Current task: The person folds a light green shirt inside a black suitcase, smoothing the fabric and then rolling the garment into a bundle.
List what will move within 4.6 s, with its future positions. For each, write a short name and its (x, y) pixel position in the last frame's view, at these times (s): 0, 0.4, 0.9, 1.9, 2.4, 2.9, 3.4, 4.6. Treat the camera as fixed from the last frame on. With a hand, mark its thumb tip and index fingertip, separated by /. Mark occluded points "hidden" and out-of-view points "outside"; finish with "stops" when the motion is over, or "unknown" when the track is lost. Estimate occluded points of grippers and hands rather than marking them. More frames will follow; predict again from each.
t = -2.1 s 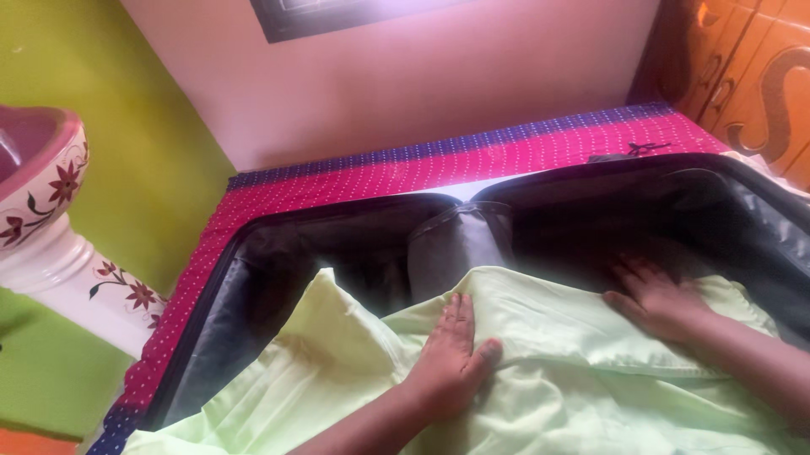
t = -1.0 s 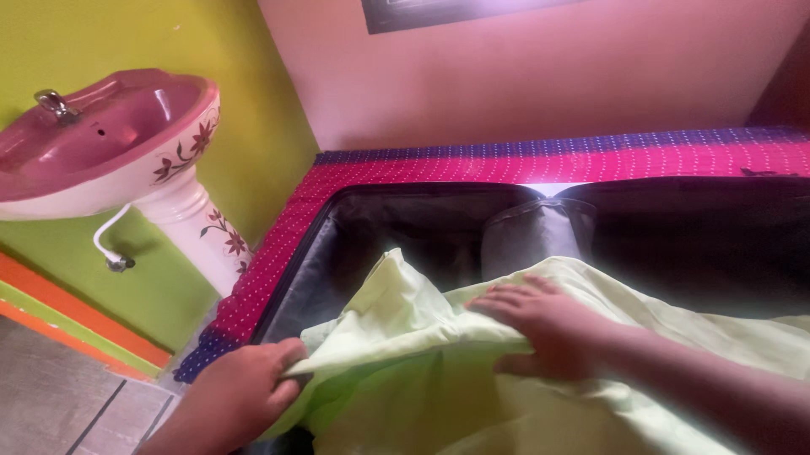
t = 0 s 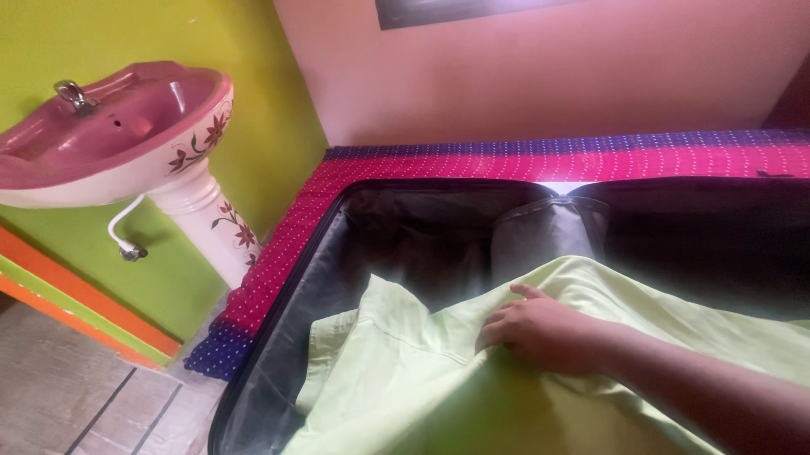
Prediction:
light green shirt: (532, 379) (534, 382) (562, 380) (573, 340) (558, 335) (570, 351) (574, 350) (554, 352)
left hand: (122, 444)/(110, 417) (235, 351)/(292, 311) (398, 235)/(440, 218) (388, 309)/(391, 323) (394, 247)/(395, 254) (479, 269)/(469, 259) (524, 362)/(533, 335) (395, 259)/(391, 252)
right hand: (506, 348)/(478, 350) (517, 349)/(479, 343) (559, 341)/(550, 265) (749, 245)/(752, 221) (732, 241)/(748, 204) (784, 360)/(801, 299) (800, 289)/(786, 279) (669, 368)/(646, 313)

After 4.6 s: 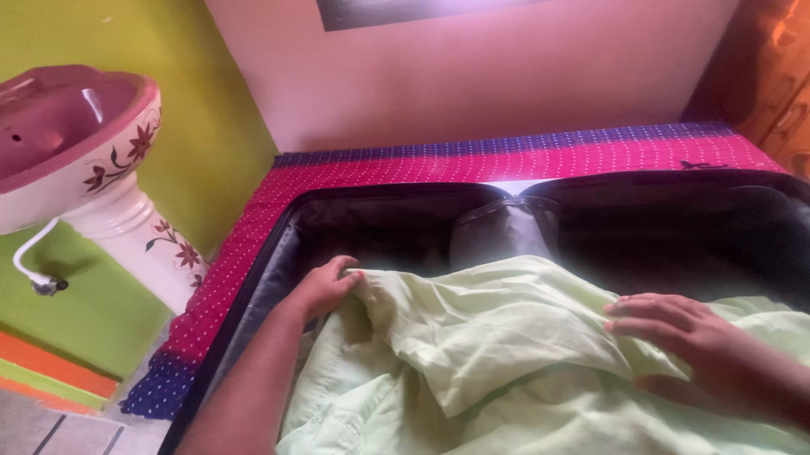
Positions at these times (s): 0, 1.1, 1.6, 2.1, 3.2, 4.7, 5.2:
light green shirt: (525, 360) (511, 355) (548, 359) (554, 353) (569, 360) stops
left hand: (357, 276)/(353, 268) (319, 298)/(320, 293) (546, 334)/(541, 283) (617, 407)/(613, 361) (652, 387)/(644, 358) (780, 284)/(772, 272) (776, 249)/(768, 234)
right hand: (638, 376)/(613, 323) (419, 427)/(414, 418) (618, 250)/(603, 248) (710, 299)/(696, 292) outside outside outside/(807, 305)

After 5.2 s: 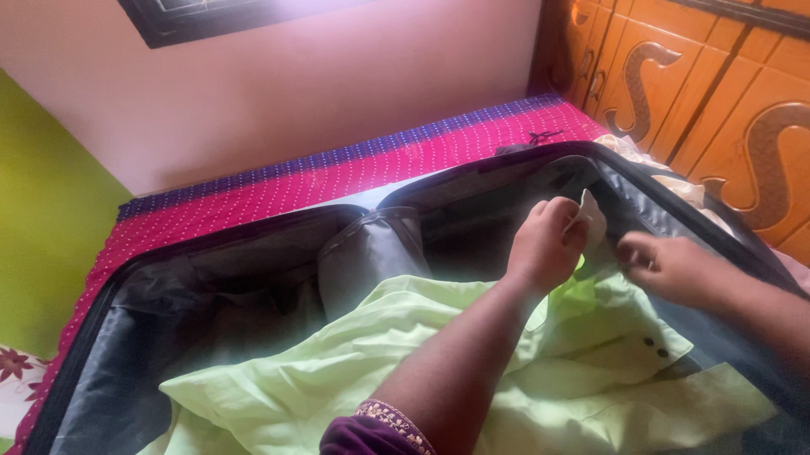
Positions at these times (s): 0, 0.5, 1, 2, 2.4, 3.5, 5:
left hand: (584, 227)/(576, 214) (602, 250)/(604, 233) (570, 274)/(579, 255) (547, 306)/(531, 275) (510, 302)/(498, 280) (466, 385)/(497, 322) (388, 323)/(385, 289)
right hand: (626, 274)/(623, 263) (632, 233)/(620, 234) (634, 253)/(631, 261) (632, 208)/(612, 214) (602, 236)/(586, 226) (631, 243)/(617, 221) (602, 273)/(598, 256)

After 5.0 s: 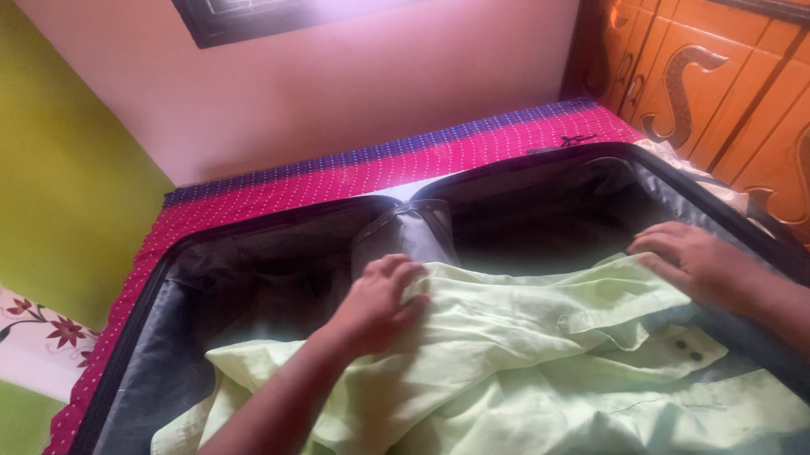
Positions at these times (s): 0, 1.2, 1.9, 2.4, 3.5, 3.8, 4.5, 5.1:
light green shirt: (468, 360) (435, 378) (411, 397) (404, 398) (410, 397) (402, 394) (449, 375) (458, 360)
left hand: (424, 301)/(422, 271) (224, 363)/(222, 351) outside/(207, 451) outside/(212, 442) (220, 408)/(226, 406) (217, 390)/(223, 367) (602, 279)/(615, 251) (622, 315)/(638, 287)

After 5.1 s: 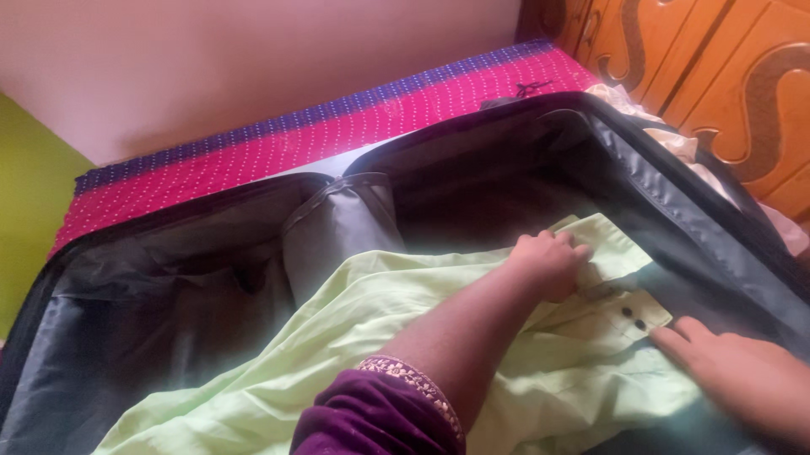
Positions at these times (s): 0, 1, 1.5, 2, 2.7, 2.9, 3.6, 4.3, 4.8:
light green shirt: (405, 348) (402, 341) (396, 341) (394, 345) (377, 350) (378, 352) (372, 351) (374, 359) (378, 357)
left hand: (568, 289)/(583, 258) (569, 276)/(593, 265) (576, 289)/(581, 276) (567, 266)/(576, 275) (534, 250)/(531, 238) (512, 246)/(530, 235) (575, 303)/(581, 278) (514, 331)/(522, 340) (507, 338)/(518, 342)
right hand: (709, 382)/(658, 335) (662, 288)/(639, 300) (632, 299)/(632, 288) (606, 262)/(595, 254) (556, 378)/(522, 351) (579, 372)/(556, 299) (604, 451)/(538, 401) (602, 425)/(545, 397) (543, 331)/(554, 317)

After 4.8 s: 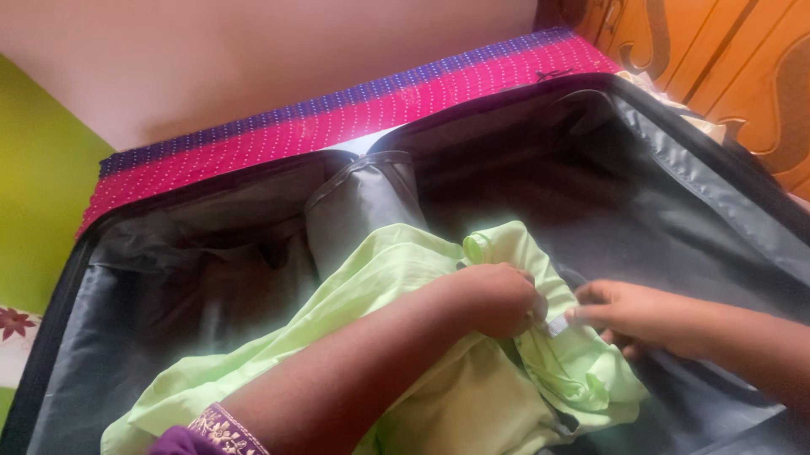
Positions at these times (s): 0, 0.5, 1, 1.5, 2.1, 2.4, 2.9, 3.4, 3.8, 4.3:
light green shirt: (399, 341) (398, 344) (382, 355) (357, 375) (337, 385) (330, 385) (314, 378) (319, 393) (306, 433) (308, 428)
left hand: (528, 323)/(538, 327) (523, 271)/(503, 282) (505, 237)/(470, 222) (442, 255)/(457, 254) (419, 242)/(431, 239) (456, 298)/(452, 268) outside/(481, 447) (431, 314)/(404, 262) (360, 307)/(346, 275) (338, 338)/(352, 290)
right hand: (564, 316)/(574, 305) (545, 317)/(541, 290) (507, 346)/(489, 293) outside/(497, 385) (481, 293)/(467, 314) (479, 287)/(466, 292) (471, 299)/(471, 276) (459, 333)/(457, 285) (390, 436)/(369, 326) (368, 336)/(378, 261)

